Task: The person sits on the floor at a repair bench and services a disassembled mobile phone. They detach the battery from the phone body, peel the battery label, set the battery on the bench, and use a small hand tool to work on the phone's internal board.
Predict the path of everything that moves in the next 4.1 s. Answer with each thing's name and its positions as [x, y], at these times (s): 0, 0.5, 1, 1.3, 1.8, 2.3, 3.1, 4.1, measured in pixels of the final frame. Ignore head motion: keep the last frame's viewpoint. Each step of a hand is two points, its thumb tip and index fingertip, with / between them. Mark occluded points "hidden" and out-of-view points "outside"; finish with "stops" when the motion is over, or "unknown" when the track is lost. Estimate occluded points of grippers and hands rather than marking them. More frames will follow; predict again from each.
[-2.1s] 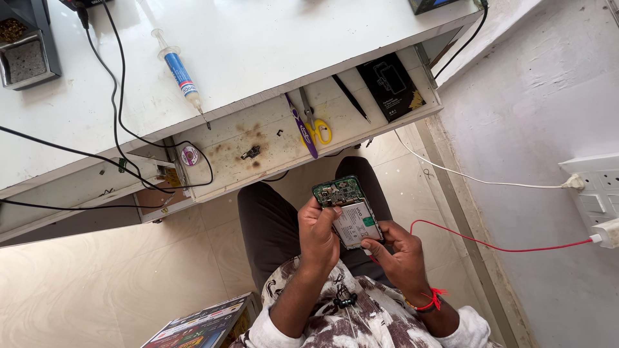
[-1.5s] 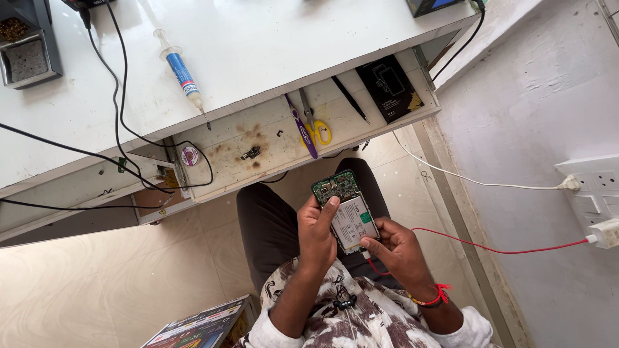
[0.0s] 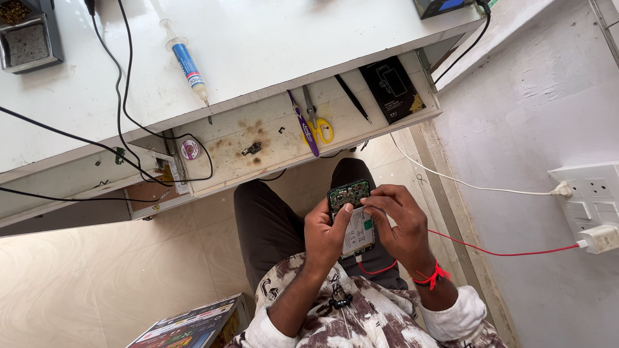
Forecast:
opened phone body with exposed circuit board: [353, 217] [355, 215] [390, 167] [432, 93] [446, 71] [479, 60] [474, 53] [474, 53]
silver phone battery with green tab: [357, 229] [370, 236] [474, 223] [515, 244] [497, 228] [483, 221] [358, 283] [373, 333]
left hand: [349, 206]/[352, 203] [343, 200]/[350, 198] [375, 145]/[368, 129] [418, 64]/[398, 48] [430, 52]/[404, 24] [480, 56]/[426, 17] [355, 267]/[350, 254] [389, 336]/[380, 321]
right hand: [368, 209]/[367, 199] [387, 212]/[387, 210] [522, 210]/[527, 207] [567, 229]/[569, 231] [541, 209]/[543, 206] [522, 199]/[522, 192] [389, 264]/[382, 249] [398, 316]/[393, 302]

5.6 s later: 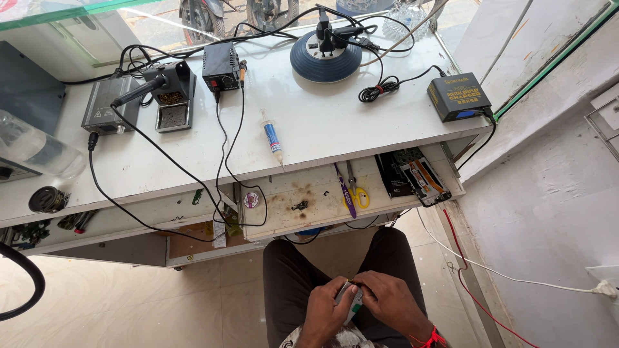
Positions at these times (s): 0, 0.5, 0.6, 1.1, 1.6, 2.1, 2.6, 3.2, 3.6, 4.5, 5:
silver phone battery with green tab: [350, 298] [348, 297] [348, 298] [347, 278] [369, 265] [366, 280] [373, 290] [367, 292] [357, 282] [349, 277] [349, 281]
left hand: [356, 286]/[352, 290] [357, 285]/[349, 290] [358, 285]/[349, 290] [342, 264]/[347, 265] [337, 262]/[342, 258] [337, 277]/[335, 274] [347, 303]/[343, 296] [338, 295]/[336, 295] [336, 280]/[335, 282] [330, 266]/[326, 260] [329, 271]/[328, 265]
right hand: [361, 288]/[358, 280] [361, 290]/[355, 281] [362, 290]/[355, 282] [362, 280]/[364, 260] [387, 264]/[385, 252] [387, 278]/[386, 264] [386, 306]/[392, 296] [379, 299]/[381, 289] [373, 275]/[373, 267] [359, 276]/[361, 264] [358, 278]/[359, 267]

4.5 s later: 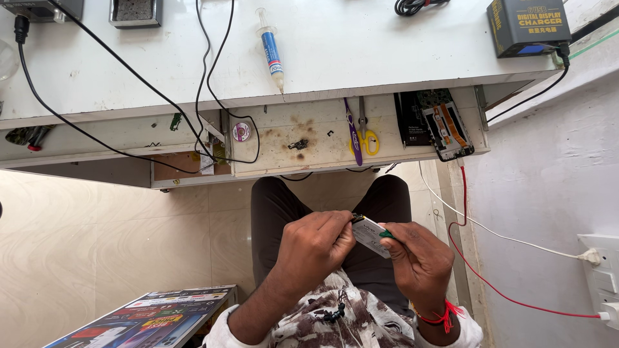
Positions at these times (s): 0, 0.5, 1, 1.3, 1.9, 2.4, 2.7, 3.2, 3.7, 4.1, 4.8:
silver phone battery with green tab: [372, 237] [369, 239] [368, 242] [370, 252] [380, 279] [378, 283] [378, 284] [376, 272] [367, 247] [375, 264] [365, 271]
left hand: [352, 224]/[348, 217] [347, 227]/[347, 220] [346, 231]/[346, 225] [347, 248]/[348, 243] [354, 268]/[350, 262] [350, 276]/[352, 269] [346, 281]/[348, 273] [347, 262]/[349, 255] [349, 262]/[340, 241] [357, 288]/[347, 265] [347, 264]/[342, 250]
right hand: [383, 236]/[386, 224] [380, 237]/[381, 226] [379, 238]/[379, 225] [384, 247]/[383, 236] [397, 275]/[400, 260] [396, 278]/[397, 262] [396, 278]/[395, 262] [394, 268]/[394, 253] [388, 247]/[385, 235] [391, 259]/[387, 250] [385, 277]/[386, 259]

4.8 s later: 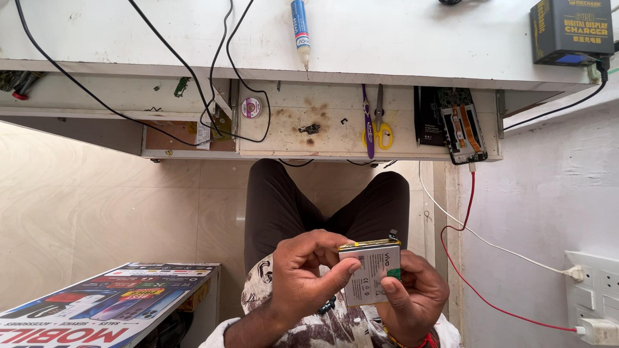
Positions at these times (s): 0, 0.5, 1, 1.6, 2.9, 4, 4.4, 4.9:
silver phone battery with green tab: [370, 273] [371, 276] [374, 277] [372, 274] [377, 271] [388, 253] [394, 234] [458, 230]
left hand: [354, 263]/[350, 248] [354, 263]/[351, 249] [356, 264]/[353, 250] [355, 258]/[362, 240] [361, 272]/[377, 259] [358, 264]/[376, 225] [372, 242]/[382, 216] [435, 207]/[441, 169]
right hand: [389, 281]/[390, 262] [391, 284]/[393, 263] [392, 285]/[395, 264] [388, 284]/[393, 261] [373, 280]/[378, 265] [394, 271]/[398, 273] [389, 255]/[395, 250] [463, 238]/[466, 231]

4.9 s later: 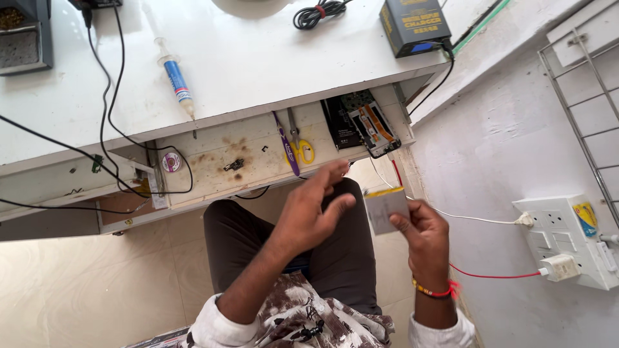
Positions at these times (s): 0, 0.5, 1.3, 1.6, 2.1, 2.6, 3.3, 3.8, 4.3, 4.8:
silver phone battery with green tab: [387, 211] [396, 200] [386, 184] [385, 118] [384, 118] [381, 120] [377, 122] [373, 124] [384, 128] [386, 130]
left hand: [349, 198]/[341, 164] [381, 192]/[384, 183] [382, 164]/[398, 153] [371, 112]/[371, 91] [367, 106]/[373, 92] [373, 122]/[374, 91] [379, 134]/[369, 95] [378, 133]/[369, 95] [381, 137]/[370, 100] [383, 139]/[371, 101]
right hand: [392, 216]/[394, 209] [397, 207]/[401, 198] [396, 191]/[395, 184] [392, 121]/[393, 119] [391, 120]/[394, 114] [388, 124]/[391, 95] [379, 113]/[378, 90] [384, 109]/[376, 91] [384, 94]/[384, 89] [383, 99]/[384, 96]

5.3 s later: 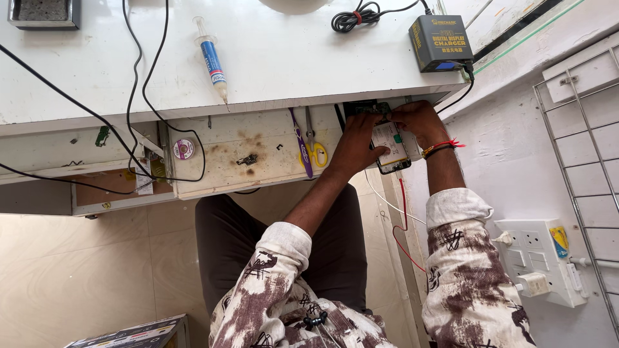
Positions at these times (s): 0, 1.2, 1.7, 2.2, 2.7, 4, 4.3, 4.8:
opened phone body with exposed circuit board: [386, 139] [386, 197] [388, 210] [387, 211] [390, 212] [390, 211] [391, 210] [381, 214]
silver phone battery with green tab: [389, 145] [384, 210] [385, 223] [384, 225] [386, 224] [385, 221] [387, 222] [376, 228]
left hand: [387, 152]/[380, 116] [387, 200]/[382, 185] [389, 218]/[383, 200] [387, 220]/[381, 200] [388, 224]/[382, 201] [384, 227]/[380, 201] [386, 228]/[380, 202] [379, 222]/[374, 200]
right hand: [388, 117]/[389, 116] [407, 184]/[400, 179] [404, 201]/[397, 192] [404, 201]/[397, 195] [404, 207]/[399, 201] [404, 210]/[400, 202] [402, 209]/[399, 202] [396, 205]/[392, 196]

